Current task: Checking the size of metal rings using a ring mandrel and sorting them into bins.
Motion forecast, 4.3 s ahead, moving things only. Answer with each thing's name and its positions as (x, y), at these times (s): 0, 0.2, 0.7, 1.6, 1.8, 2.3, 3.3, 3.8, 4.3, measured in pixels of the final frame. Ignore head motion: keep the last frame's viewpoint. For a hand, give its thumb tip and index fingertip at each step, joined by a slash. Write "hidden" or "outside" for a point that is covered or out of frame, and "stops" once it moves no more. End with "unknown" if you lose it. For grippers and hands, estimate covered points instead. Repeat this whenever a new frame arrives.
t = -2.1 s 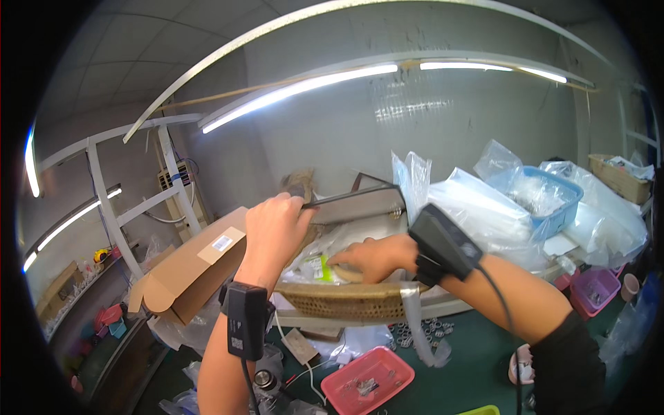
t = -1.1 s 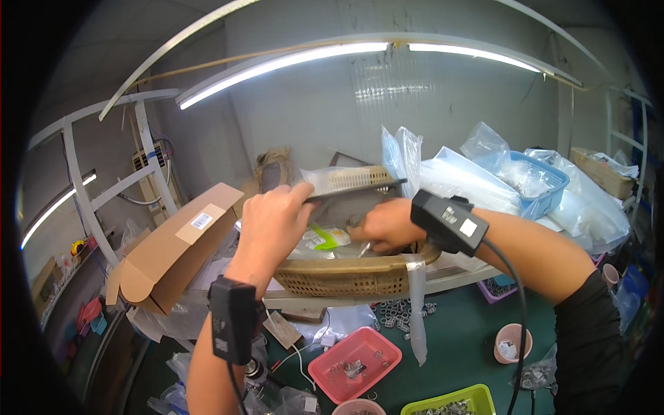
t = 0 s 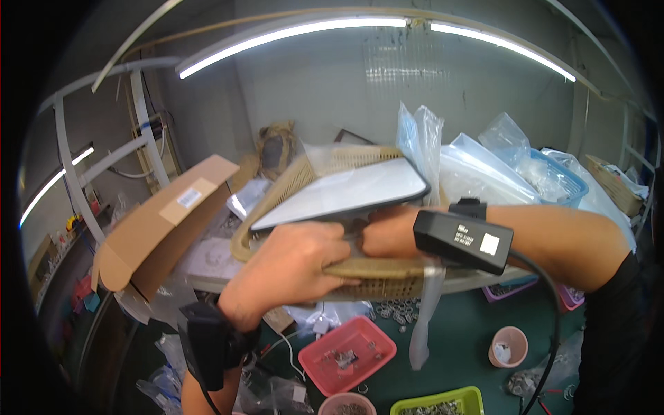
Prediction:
white board with black rim: (342, 194) (353, 195) (344, 178) (343, 183) (337, 190) (353, 145) (354, 177) (344, 142) (344, 160)
clear packet with green label: hidden hidden hidden (327, 224) (321, 213) (321, 181) (305, 209) (308, 161) (327, 173)
left hand: (341, 275)/(330, 264) (365, 277)/(342, 259) (346, 239)/(337, 215) (309, 249)/(289, 240) (308, 232)/(299, 226) (311, 217)/(302, 193) (321, 283)/(298, 264) (324, 274)/(293, 267) (310, 211)/(320, 202)
right hand: (387, 248)/(387, 242) (394, 234)/(398, 226) (390, 210)/(386, 204) (390, 283)/(398, 260) (335, 258)/(339, 231) (359, 183)/(354, 177) (340, 203)/(337, 200) (360, 176)/(349, 168) (361, 191)/(358, 185)

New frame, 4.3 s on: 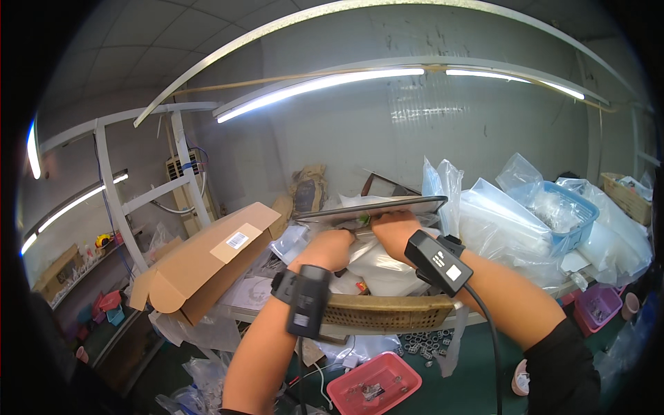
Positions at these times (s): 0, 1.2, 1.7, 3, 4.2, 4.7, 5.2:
white board with black rim: (371, 210) (389, 207) (389, 206) (386, 215) (354, 219) (360, 234) (379, 211)
clear packet with green label: (358, 223) (398, 251) (398, 251) (398, 251) (398, 251) (398, 251) (397, 245)
left hand: (343, 255)/(351, 247) (324, 219)/(318, 214) (324, 217)/(315, 216) (319, 229)/(315, 225) (308, 249)/(302, 247) (321, 253)/(300, 250) (323, 223)/(312, 219)
right hand: (387, 237)/(384, 231) (342, 271)/(345, 266) (349, 254)/(347, 249) (340, 243)/(337, 242) (570, 394)/(567, 389) outside (400, 301)/(385, 285)

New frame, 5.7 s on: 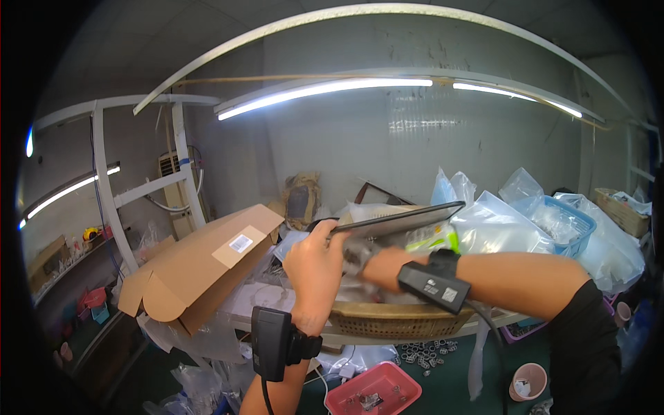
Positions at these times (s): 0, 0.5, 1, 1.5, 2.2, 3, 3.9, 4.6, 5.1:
white board with black rim: (394, 220) (398, 224) (398, 224) (402, 228) (412, 220) (393, 213) (385, 209) (384, 213) (392, 232)
clear packet with green label: (431, 242) (414, 257) stops
large clear plastic bag: (488, 239) hidden hidden hidden (464, 259) (426, 232) (426, 228) (410, 232) (437, 246)
left hand: (350, 231)/(338, 228) (351, 233)/(341, 231) (351, 232)/(341, 230) (353, 235)/(341, 232) (380, 250)/(395, 223) (388, 215)/(396, 197) (389, 212)/(394, 198) (389, 220)/(394, 202) (406, 260)/(408, 241)
right hand: (381, 286)/(368, 282) (352, 311)/(350, 282) (358, 303)/(348, 279) (382, 305)/(368, 285) (458, 257)/(478, 236) (439, 268)/(423, 245) (449, 271)/(419, 262) (422, 252)/(424, 238) (429, 277)/(422, 270)

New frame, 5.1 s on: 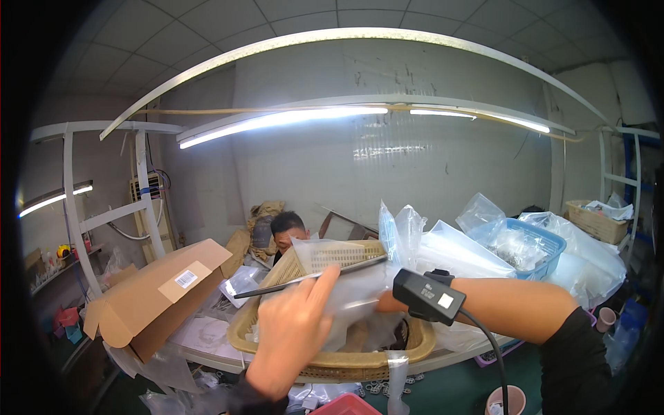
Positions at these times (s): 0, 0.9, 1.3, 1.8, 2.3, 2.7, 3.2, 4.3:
white board with black rim: (311, 277) (308, 270) (323, 247) (324, 247) (310, 271) (326, 255) (313, 256) (306, 221)
large clear plastic bag: (353, 294) (343, 304) (308, 293) (320, 292) (330, 332) (277, 225) (298, 312) (259, 297)
left hand: (329, 305)/(327, 286) (370, 297)/(366, 296) (348, 266)/(349, 277) (337, 266)/(345, 283) (305, 310)/(335, 334) (314, 248)/(302, 283) (315, 283)/(305, 278) (312, 277)/(304, 273)
right hand: (371, 315)/(364, 307) (369, 307)/(374, 305) (379, 334)/(377, 327) (358, 333)/(348, 328) (365, 294)/(356, 291) (331, 275)/(326, 274) (361, 325)/(359, 325) (323, 278)/(313, 263)

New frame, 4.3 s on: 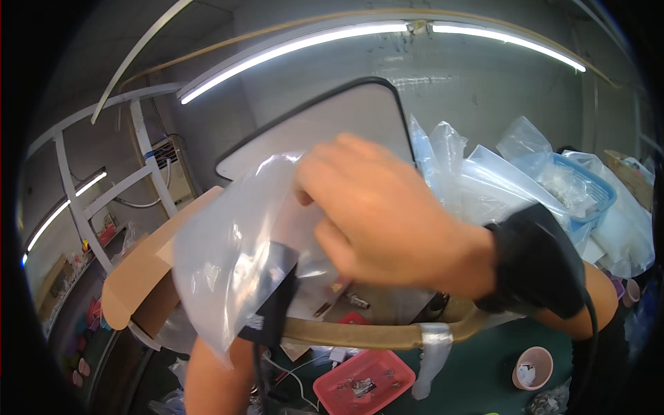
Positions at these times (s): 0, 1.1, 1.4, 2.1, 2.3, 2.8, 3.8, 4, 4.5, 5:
tan woven plastic basket: (363, 306) (363, 306) (363, 306) (363, 306) (363, 306) (363, 306) (363, 306) (363, 306) (363, 306) (353, 286)
white board with black rim: (322, 140) (350, 240) stops
large clear plastic bag: (244, 249) (330, 334) (354, 340) (379, 143) (400, 186) (371, 249) (303, 130) (357, 229) (322, 266) (347, 254)
left hand: (331, 213)/(322, 208) (331, 369)/(320, 337) (257, 360)/(296, 354) outside/(225, 414) outside outside outside outside outside (252, 263)/(260, 273)
right hand: (340, 213)/(322, 191) (421, 271)/(392, 243) (390, 271)/(376, 245) (397, 162)/(425, 136) (410, 206)/(443, 178) (374, 248)/(403, 202) (383, 150)/(391, 98) (365, 253)/(393, 226) (336, 306)/(328, 238) (368, 266)/(397, 248)

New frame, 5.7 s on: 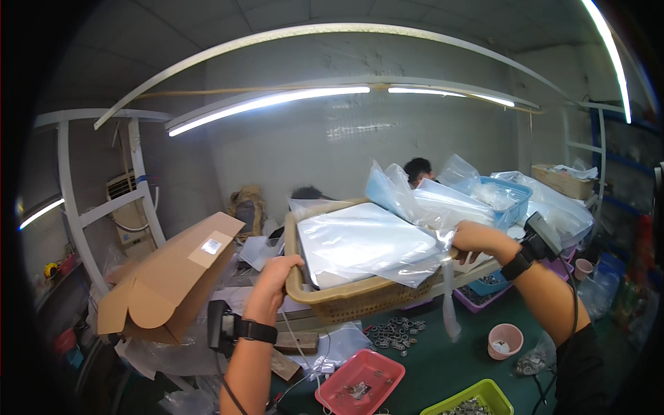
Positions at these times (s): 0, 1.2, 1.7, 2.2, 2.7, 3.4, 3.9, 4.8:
white board with black rim: (361, 245) (370, 214) (379, 216) stops
left hand: (301, 259)/(303, 262) (298, 280)/(304, 291) (296, 279)/(303, 289) (295, 280)/(301, 290) (294, 279)/(300, 288) (293, 272)/(299, 284) (292, 272)/(296, 280) (290, 282)/(292, 291)
right hand: (441, 232)/(449, 242) (334, 284)/(321, 277) (344, 273)/(329, 262) (353, 300)/(321, 286) (351, 290)/(331, 281) (341, 283)/(341, 279) (339, 281)/(339, 276) (341, 300)/(316, 295)

